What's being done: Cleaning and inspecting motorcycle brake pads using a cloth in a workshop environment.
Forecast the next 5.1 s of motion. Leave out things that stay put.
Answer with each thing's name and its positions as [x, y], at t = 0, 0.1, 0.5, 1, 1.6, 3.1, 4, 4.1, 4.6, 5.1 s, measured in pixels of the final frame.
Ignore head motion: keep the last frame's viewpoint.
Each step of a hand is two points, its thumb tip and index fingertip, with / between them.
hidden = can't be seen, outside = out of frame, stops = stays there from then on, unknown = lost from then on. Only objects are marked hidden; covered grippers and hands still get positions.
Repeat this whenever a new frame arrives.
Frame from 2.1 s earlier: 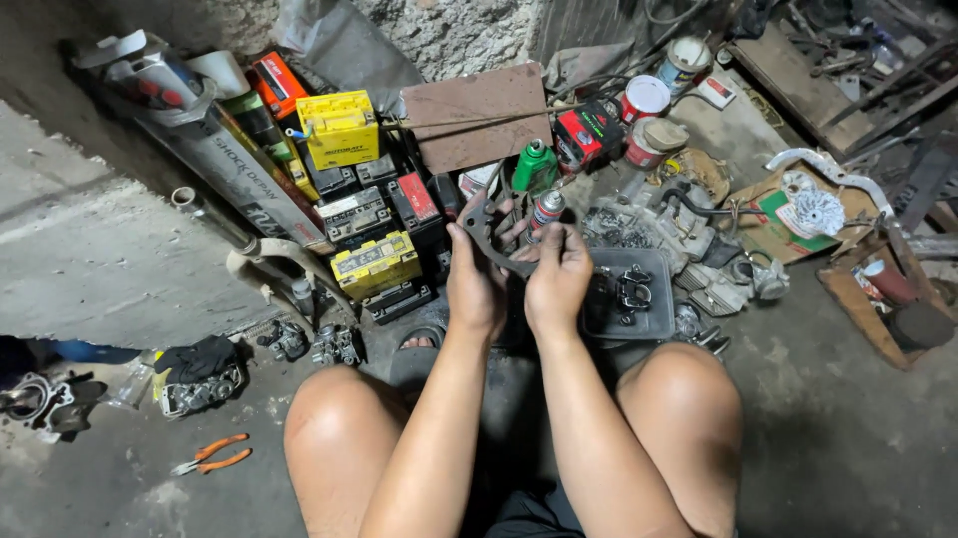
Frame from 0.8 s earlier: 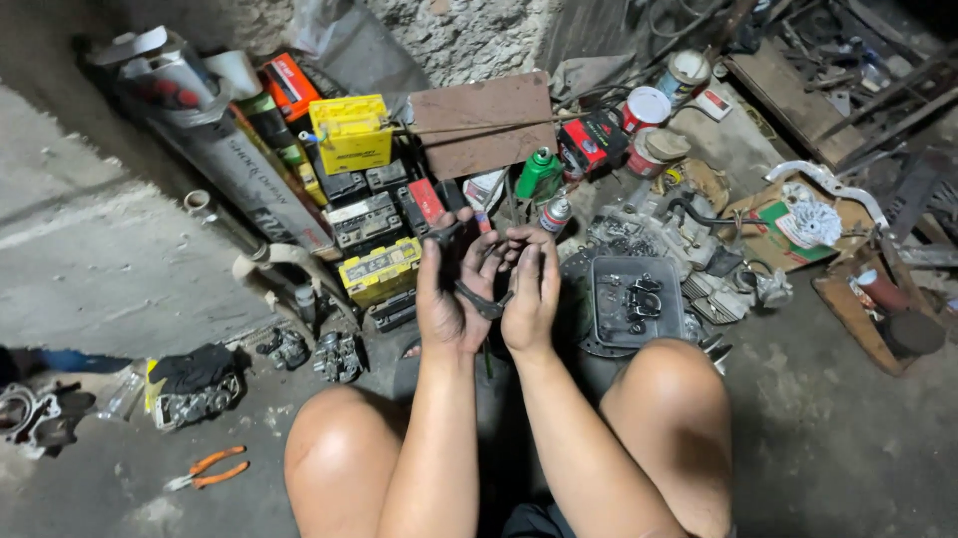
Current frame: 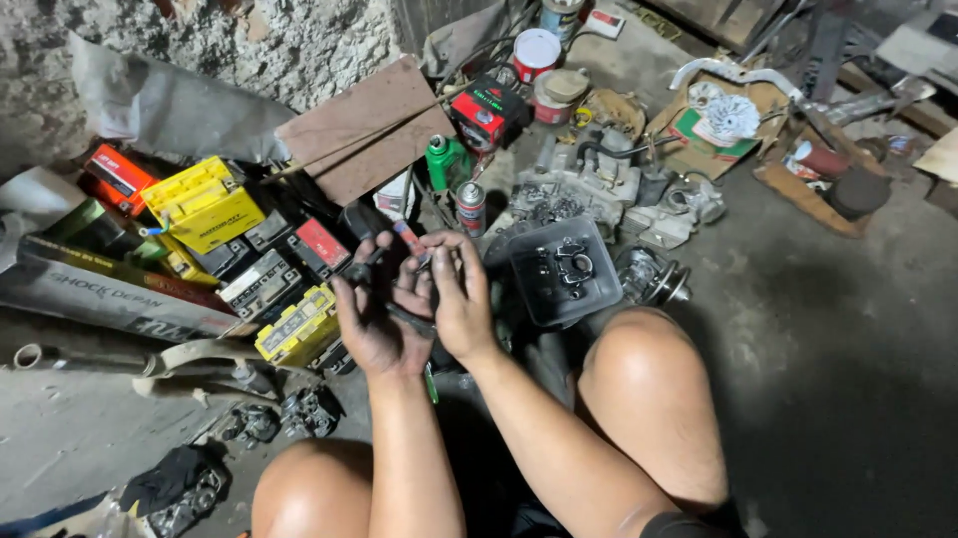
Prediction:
curved dark metal brake bracket: [392, 303] [405, 297] [423, 254] [476, 226] [548, 191] [469, 239] [519, 212] [549, 198] [565, 213] [552, 206]
dark green cloth rag: hidden hidden hidden hidden [471, 281] [450, 257] [448, 274] [465, 269] [490, 279] [486, 276]
left hand: [330, 279]/[366, 243] [341, 270]/[377, 232] [392, 231]/[422, 204] [423, 206]/[447, 192] [479, 309]/[474, 290] [463, 254]/[427, 209] [421, 241]/[416, 230] [445, 241]/[436, 231] [497, 277]/[480, 269] [501, 280]/[473, 261]
right hand: [434, 247]/[417, 241] [455, 242]/[438, 235] [438, 258]/[441, 247] [477, 250]/[479, 229] [531, 216]/[540, 202] [483, 251]/[478, 284] [530, 228]/[504, 248] [559, 208]/[526, 226] [595, 205]/[551, 207] [585, 204]/[542, 209]

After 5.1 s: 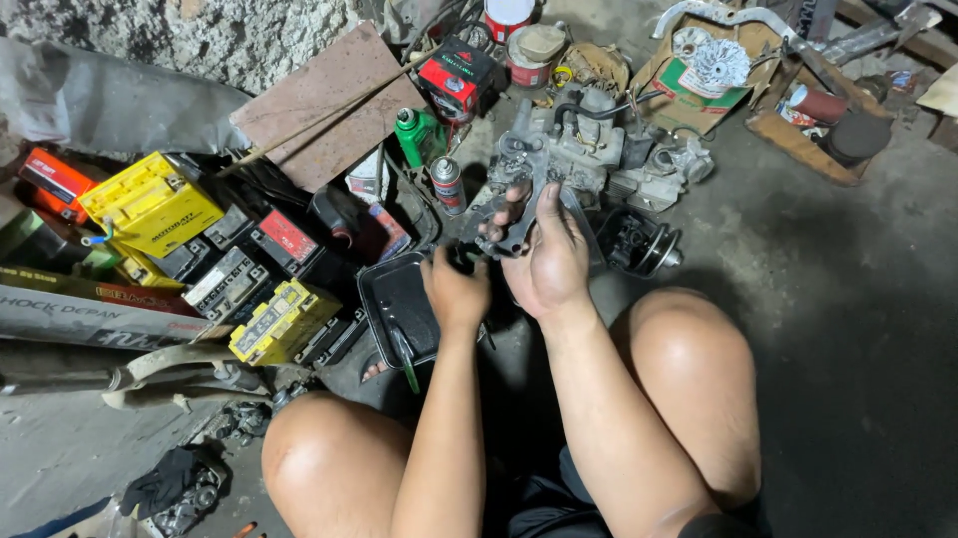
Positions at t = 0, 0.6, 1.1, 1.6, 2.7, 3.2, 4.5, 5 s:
curved dark metal brake bracket: [525, 191] [530, 186] [520, 193] [482, 208] [542, 205] [516, 248] [509, 262] [509, 262]
dark green cloth rag: [467, 262] [464, 273] [459, 287] stops
left hand: [483, 265]/[453, 246] [470, 247]/[447, 243] [428, 205]/[438, 190] [432, 207]/[434, 178] [470, 219]/[465, 219] [479, 242]/[464, 238] [387, 325]/[380, 325] [400, 322]/[387, 331]
right hand: [560, 187]/[515, 194] [564, 177]/[516, 180] [546, 184]/[502, 189] [503, 197]/[463, 214] [548, 201]/[520, 209] [514, 251]/[516, 255] [420, 294]/[418, 280] [396, 301]/[408, 299]

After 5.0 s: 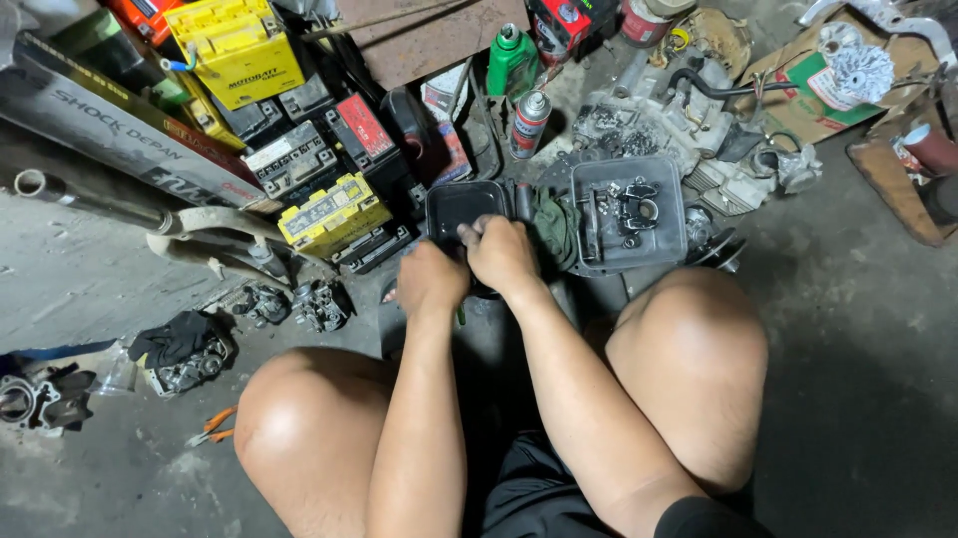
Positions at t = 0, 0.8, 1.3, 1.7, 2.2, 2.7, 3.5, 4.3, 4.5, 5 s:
left hand: [458, 255]/[438, 261] [445, 211]/[477, 176] [437, 213]/[452, 151] [466, 180]/[445, 161] [484, 261]/[484, 212] [476, 256]/[479, 256] [480, 269]/[485, 272] [467, 240]/[464, 218] [480, 232]/[474, 221] [481, 229]/[471, 220]
right hand: [462, 233]/[471, 235] [480, 181]/[476, 140] [502, 172]/[494, 140] [565, 173]/[531, 119] [543, 179]/[548, 159] [534, 182]/[534, 164] [521, 226]/[530, 202] [507, 229]/[511, 207] [506, 231]/[513, 207] [528, 230]/[530, 215]

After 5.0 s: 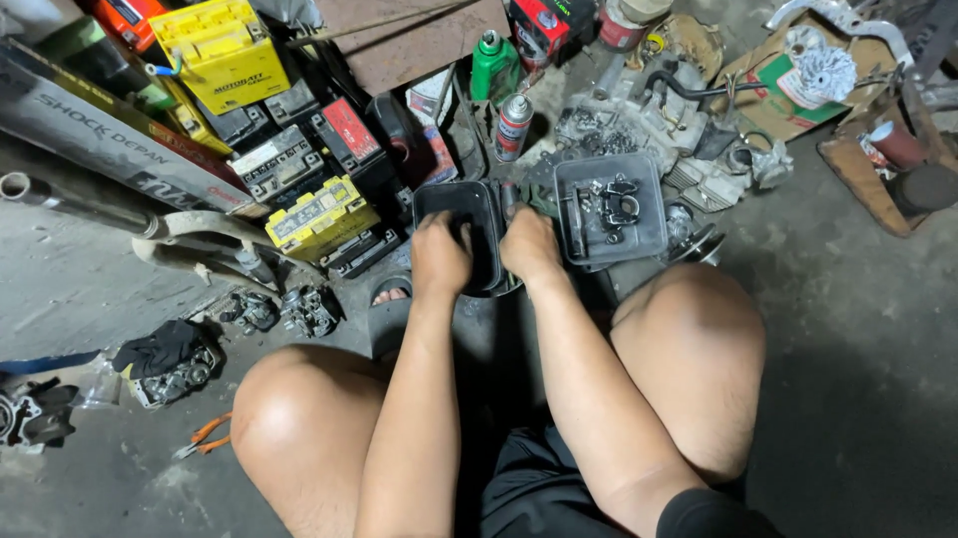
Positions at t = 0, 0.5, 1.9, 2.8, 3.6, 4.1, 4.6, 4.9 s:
dark green cloth rag: [542, 197] [542, 197] [542, 197] [542, 197] [587, 201] [580, 197] [545, 163] [483, 157]
left hand: [465, 226]/[456, 218] [468, 220]/[457, 214] [468, 228]/[449, 222] [467, 214]/[450, 214] [479, 232]/[460, 234] [485, 224]/[474, 224] [483, 188]/[489, 174] [431, 162]/[452, 161]
right hand: [512, 228]/[514, 214] [521, 219]/[519, 212] [497, 227]/[504, 217] [492, 241]/[496, 222] [518, 236]/[522, 232] [537, 205]/[539, 198] [540, 166]/[543, 158] [463, 201]/[478, 140]

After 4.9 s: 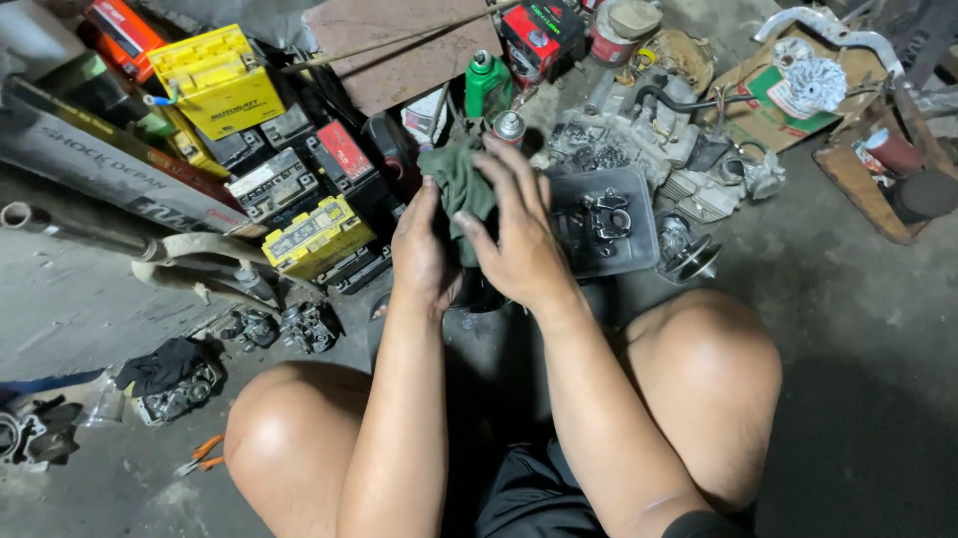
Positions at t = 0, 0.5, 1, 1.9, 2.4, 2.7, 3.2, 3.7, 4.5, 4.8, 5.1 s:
dark green cloth rag: [460, 187] [423, 182] [480, 174] [389, 203] [448, 198] [468, 221] [469, 213] [461, 207] [460, 189] [469, 197] [488, 194]
left hand: [427, 176]/[449, 174] [409, 175]/[458, 192] [393, 199]/[457, 194] [335, 215]/[337, 181] [427, 200]/[396, 170] [460, 217]/[438, 206] [383, 204]/[385, 201] [350, 183]/[286, 161] [328, 178]/[283, 116] [345, 184]/[331, 170] [383, 178]/[372, 174]
right hand: [459, 215]/[472, 155] [423, 195]/[420, 158] [499, 146]/[502, 135] [463, 198]/[452, 201] [477, 191]/[480, 174] [492, 193]/[478, 193] [544, 161]/[527, 170] [583, 149]/[580, 142] [556, 198]/[588, 112] [563, 172]/[572, 143] [581, 159]/[587, 152]

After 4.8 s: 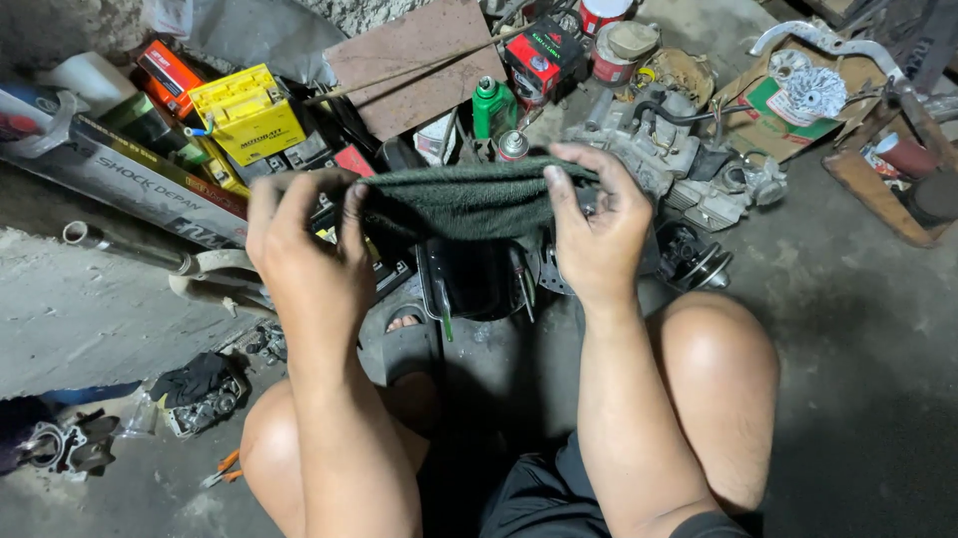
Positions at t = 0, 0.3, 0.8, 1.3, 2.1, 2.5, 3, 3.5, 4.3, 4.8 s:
dark green cloth rag: [464, 200] [481, 198] [498, 205] [480, 207] [520, 247] [516, 243] [528, 241] hidden hidden hidden
left hand: [357, 193]/[345, 181] [389, 187]/[379, 184] [531, 228]/[493, 179] [451, 178]/[435, 154] [514, 254]/[507, 235] [529, 248]/[512, 240] [529, 224]/[514, 218] [496, 209]/[505, 186] [479, 232]/[465, 160] [440, 137]/[458, 126]
right hand: [551, 178]/[558, 152] [567, 167]/[571, 160] [574, 176]/[534, 156] [497, 229]/[510, 190] [568, 218]/[567, 208] [592, 219]/[594, 213] [546, 244]/[541, 236] [517, 196]/[513, 148] [498, 182]/[453, 139] [533, 184]/[537, 166]

